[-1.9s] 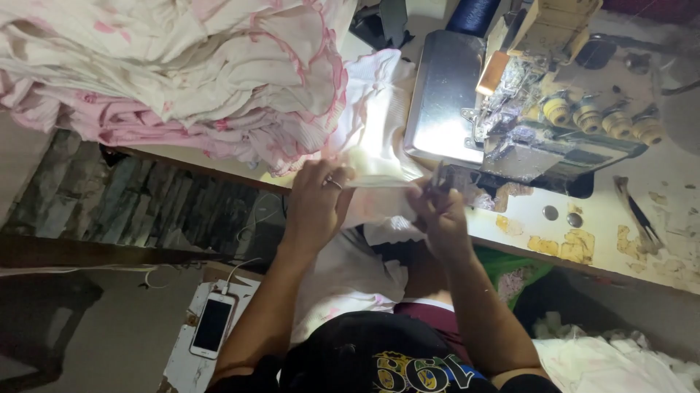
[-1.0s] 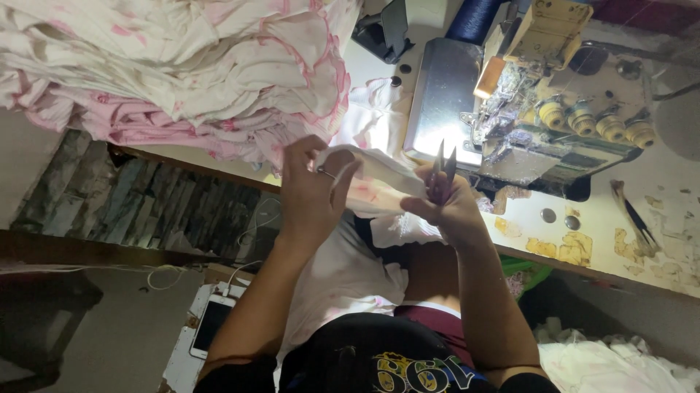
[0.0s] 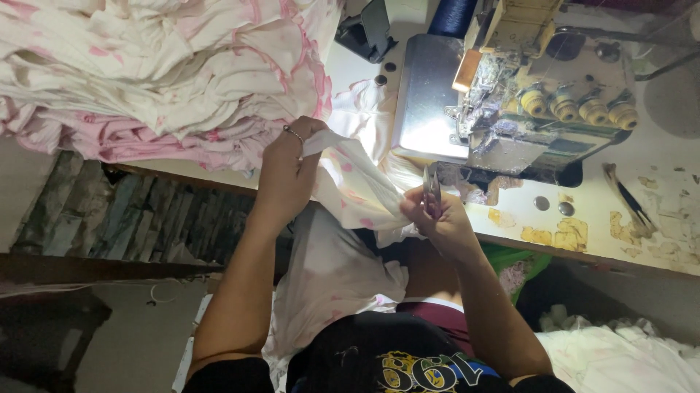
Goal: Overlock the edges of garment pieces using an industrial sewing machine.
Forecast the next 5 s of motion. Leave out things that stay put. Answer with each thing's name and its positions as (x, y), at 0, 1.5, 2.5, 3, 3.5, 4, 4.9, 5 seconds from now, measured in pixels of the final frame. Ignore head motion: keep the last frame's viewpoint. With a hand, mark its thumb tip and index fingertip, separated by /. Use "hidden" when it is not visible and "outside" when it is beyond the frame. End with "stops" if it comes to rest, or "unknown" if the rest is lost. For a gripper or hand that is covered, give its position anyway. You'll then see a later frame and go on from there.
white garment piece with pink hearts: (359, 183) (428, 173) (419, 174) (427, 170) (426, 165) (425, 126) (434, 124) (439, 124)
thread snips: (431, 189) (495, 155) (498, 156) (507, 181) (488, 196) (472, 195) (480, 189) (480, 190)
left hand: (318, 139)/(331, 132) (471, 114)/(481, 99) (446, 125)/(451, 89) (431, 155)/(424, 148) (426, 208)/(430, 145) (398, 152)/(444, 115) (428, 151)/(420, 138) (433, 148)/(427, 134)
right hand: (404, 202)/(400, 204) (480, 158)/(485, 151) (479, 161)/(486, 152) (479, 167)/(486, 161) (466, 178)/(466, 176) (461, 181)/(460, 177) (470, 171)/(471, 170) (469, 169)/(472, 169)

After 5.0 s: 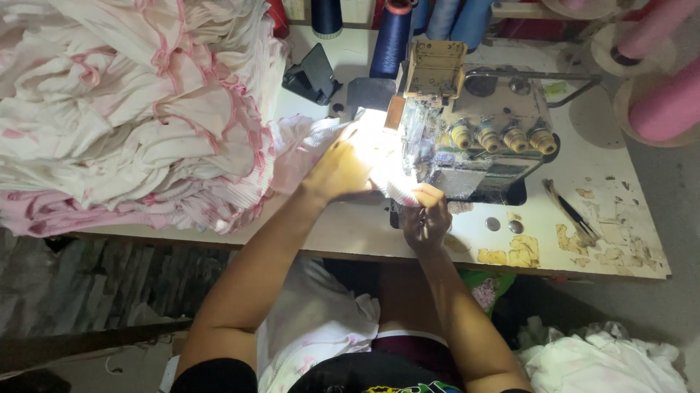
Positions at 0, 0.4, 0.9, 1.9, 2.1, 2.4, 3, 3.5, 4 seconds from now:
white garment piece with pink hearts: (380, 158) (376, 152) (355, 153) (347, 160) (349, 162) (350, 168) (349, 177) (347, 174) (355, 173)
thread snips: (422, 216) (419, 206) (408, 232) (416, 213) (418, 211) (420, 211) (421, 210) (422, 215) (423, 215)
left hand: (379, 179)/(371, 167) (374, 182)/(372, 165) (394, 190)/(376, 188) (393, 200)/(371, 194) (385, 204)/(365, 185) (363, 205)/(340, 182) (384, 240)/(381, 246) (394, 225)/(395, 227) (364, 240)/(359, 188)
right hand: (410, 198)/(413, 198) (409, 190)/(414, 189) (399, 223)/(391, 208) (400, 197)/(404, 191) (405, 196)/(407, 192) (399, 198)/(408, 195) (407, 198)/(408, 194) (409, 200)/(403, 201) (404, 200)/(404, 199)

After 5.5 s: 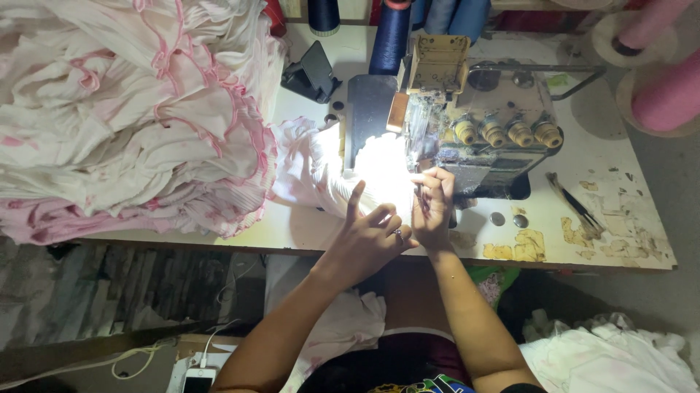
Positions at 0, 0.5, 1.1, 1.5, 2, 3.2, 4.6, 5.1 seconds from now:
white garment piece with pink hearts: (355, 172) (359, 166) (355, 167) (349, 165) (329, 162) (331, 172) (295, 191) (287, 303)
thread snips: (422, 203) (427, 209) (425, 204) (426, 206) (435, 203) (434, 192) hidden hidden
left hand: (416, 240)/(400, 235) (408, 217)/(396, 203) (411, 212)/(409, 212) (408, 193)/(411, 192) (396, 154)/(385, 154) (417, 201)/(414, 198) (208, 270)/(188, 264) (132, 335)/(144, 299)
right hand: (413, 190)/(412, 181) (414, 196)/(412, 194) (418, 195)/(426, 177) (418, 192)/(428, 177) (415, 187)/(423, 195) (409, 189)/(422, 168) unknown

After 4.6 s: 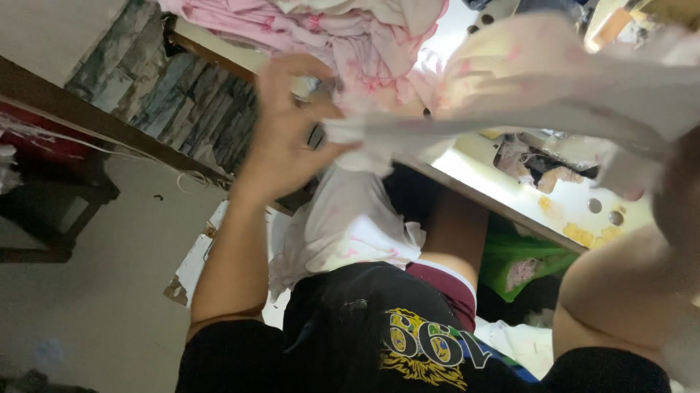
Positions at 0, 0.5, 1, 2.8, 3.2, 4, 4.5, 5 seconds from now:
white garment piece with pink hearts: (514, 98) (441, 215) (352, 183) hidden hidden hidden hidden hidden
thread snips: hidden hidden (487, 229) (525, 258) (571, 310) (649, 381) outside outside
left hand: (360, 145)/(345, 128) (280, 173)/(297, 143) (270, 219)/(285, 207) unknown

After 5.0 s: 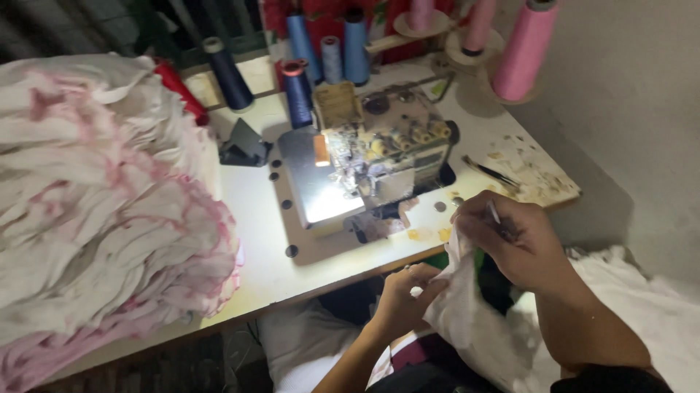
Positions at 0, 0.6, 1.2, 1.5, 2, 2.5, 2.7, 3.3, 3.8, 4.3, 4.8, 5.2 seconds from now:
thread snips: (500, 222) (558, 192) (639, 165) (416, 250) (391, 241) (382, 243) (382, 237) (380, 246) (377, 245) (378, 244) (385, 236) (384, 236)
white garment piece with pink hearts: (476, 311) (455, 269) (406, 201) (326, 214) (327, 232) (323, 236) (326, 235) (326, 229) (315, 229) (327, 247) (327, 246) (326, 229)
left hand: (443, 283)/(443, 280) (406, 284)/(402, 279) (256, 162)/(218, 141) (296, 143)/(283, 120) (332, 174)/(324, 161) (349, 198)/(346, 192) (350, 187)/(348, 186) (322, 185)/(319, 167) (293, 255)/(282, 247) (320, 312)/(318, 286) (279, 248)/(282, 242) (309, 236)/(296, 223)
right hand: (461, 219)/(460, 230) (514, 184)/(509, 189) (607, 161)/(577, 158) (408, 249)/(402, 253) (401, 225)/(377, 222) (381, 238)/(365, 225) (375, 227)/(367, 221) (364, 236)/(364, 225) (359, 240)/(362, 224) (369, 230)/(367, 222) stops

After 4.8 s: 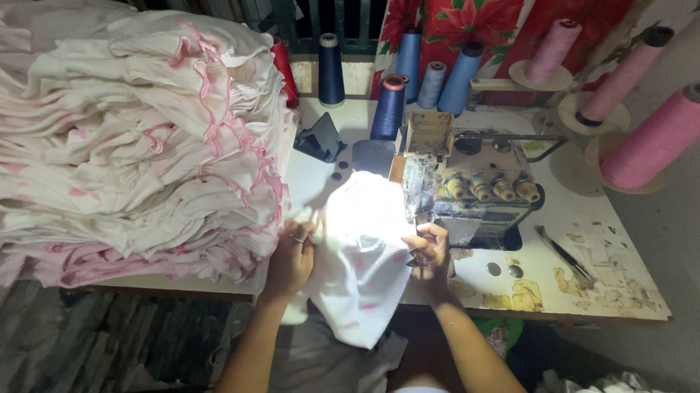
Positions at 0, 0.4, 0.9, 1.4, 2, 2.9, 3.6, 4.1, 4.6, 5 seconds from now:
white garment piece with pink hearts: (359, 253) (363, 236) (362, 238) (358, 237) (352, 260) (361, 255) (365, 250) (365, 248) (366, 242) (365, 231)
left hand: (310, 240)/(315, 235) (342, 237)/(334, 221) (342, 241)/(334, 245) (324, 244)/(310, 247) (321, 350)/(325, 344) (307, 254)/(309, 220) (312, 253)/(308, 223) (317, 252)/(309, 224) (313, 250)/(309, 225) (312, 239)/(301, 210)

